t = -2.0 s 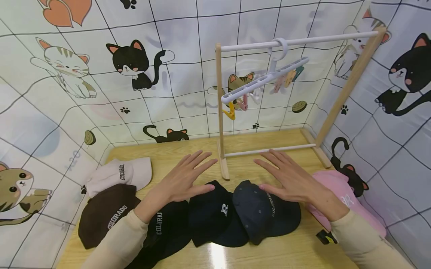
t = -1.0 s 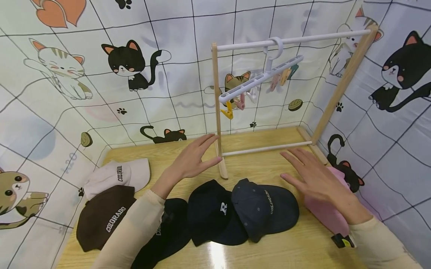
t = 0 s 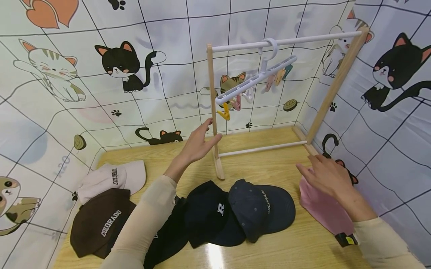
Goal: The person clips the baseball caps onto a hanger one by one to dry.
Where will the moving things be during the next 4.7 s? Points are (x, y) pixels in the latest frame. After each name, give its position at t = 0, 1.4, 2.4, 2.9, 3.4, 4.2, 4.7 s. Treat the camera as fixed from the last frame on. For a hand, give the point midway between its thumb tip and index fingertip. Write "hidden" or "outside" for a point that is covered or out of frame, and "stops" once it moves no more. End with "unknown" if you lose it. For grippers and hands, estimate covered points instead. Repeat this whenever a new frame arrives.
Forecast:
wooden drying rack with white rails: (275, 99) (275, 99) (271, 101) (266, 102) (256, 103) (239, 104) (226, 105)
white hanger with colored clips: (258, 78) (258, 78) (258, 78) (247, 81) (237, 82) (220, 84) (207, 86)
bright pink baseball cap: (325, 204) (321, 202) (316, 200) (318, 198) (314, 195) (303, 165) (294, 151)
left hand: (219, 126) (221, 119) (217, 122) (210, 123) (202, 126) (184, 132) (174, 133)
right hand: (306, 161) (308, 176) (309, 177) (309, 170) (312, 161) (308, 147) (305, 141)

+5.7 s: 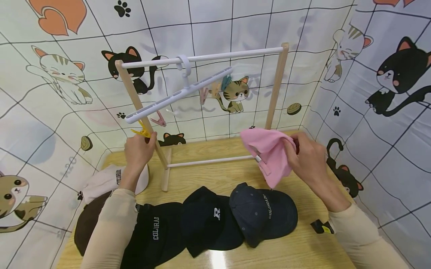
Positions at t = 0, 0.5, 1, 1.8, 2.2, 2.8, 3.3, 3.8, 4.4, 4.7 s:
bright pink baseball cap: (270, 154) (262, 154) (259, 151) (262, 149) stops
left hand: (155, 141) (163, 148) (196, 138) (231, 110) (235, 101) (236, 95) (233, 91) (236, 88) (248, 88) (252, 90)
right hand: (291, 140) (280, 136) (278, 133) (280, 132) stops

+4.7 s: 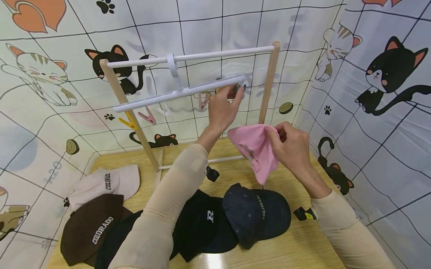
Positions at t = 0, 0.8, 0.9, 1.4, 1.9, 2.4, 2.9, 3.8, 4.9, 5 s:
white hanger with colored clips: (181, 93) (189, 94) (191, 93) (196, 89) (195, 90) (190, 90) stops
bright pink baseball cap: (256, 149) (260, 150) (260, 150) (259, 148) (257, 148) (254, 148) (251, 148) (246, 149) (246, 154) (246, 155)
left hand: (244, 89) (257, 97) (259, 98) (267, 100) (265, 104) (260, 109) (258, 110) (256, 112) (254, 115) (254, 115)
right hand: (274, 131) (277, 130) (278, 130) (276, 129) (272, 128) (269, 124) (264, 123) (260, 121) stops

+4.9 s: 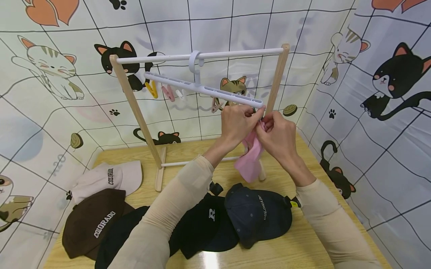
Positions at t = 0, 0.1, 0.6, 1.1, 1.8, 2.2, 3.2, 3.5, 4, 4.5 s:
bright pink baseball cap: (251, 154) (251, 155) (251, 155) (250, 151) (250, 143) (249, 140) (248, 139) stops
left hand: (260, 116) (260, 116) (261, 115) (261, 115) (248, 117) (240, 129) (226, 163) (222, 170) (222, 181) (225, 191)

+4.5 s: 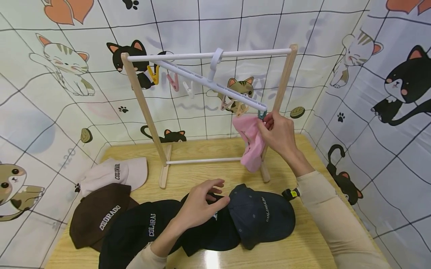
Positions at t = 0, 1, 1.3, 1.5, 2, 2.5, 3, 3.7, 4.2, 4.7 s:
bright pink baseball cap: (251, 140) (247, 145) (246, 148) (246, 149) stops
left hand: (230, 190) (236, 205) (240, 209) (241, 210) (243, 208) (244, 202) (250, 202) (249, 201) (248, 200) (250, 196)
right hand: (265, 121) (263, 126) (261, 129) (258, 130) (252, 132) (248, 134) (244, 133) (242, 128) stops

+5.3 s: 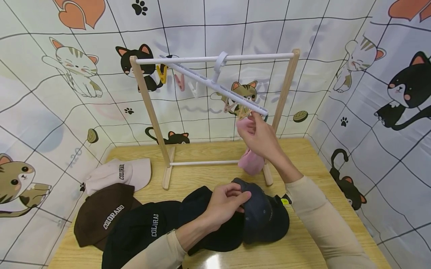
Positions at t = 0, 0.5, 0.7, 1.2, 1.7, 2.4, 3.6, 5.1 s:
white hanger with colored clips: (215, 86) (214, 88) (213, 89) (213, 89) (211, 88) (208, 90) (211, 91) (210, 94)
slate blue Colorado baseball cap: (262, 213) (249, 206) (245, 203) (243, 202) (241, 193) (236, 189) (235, 178) (232, 161)
left hand: (252, 193) (249, 186) (248, 183) (247, 181) (246, 173) (241, 170) (239, 158) (237, 140)
right hand: (246, 118) (249, 113) (249, 110) (246, 107) (242, 104) (237, 105) (242, 105) (248, 116)

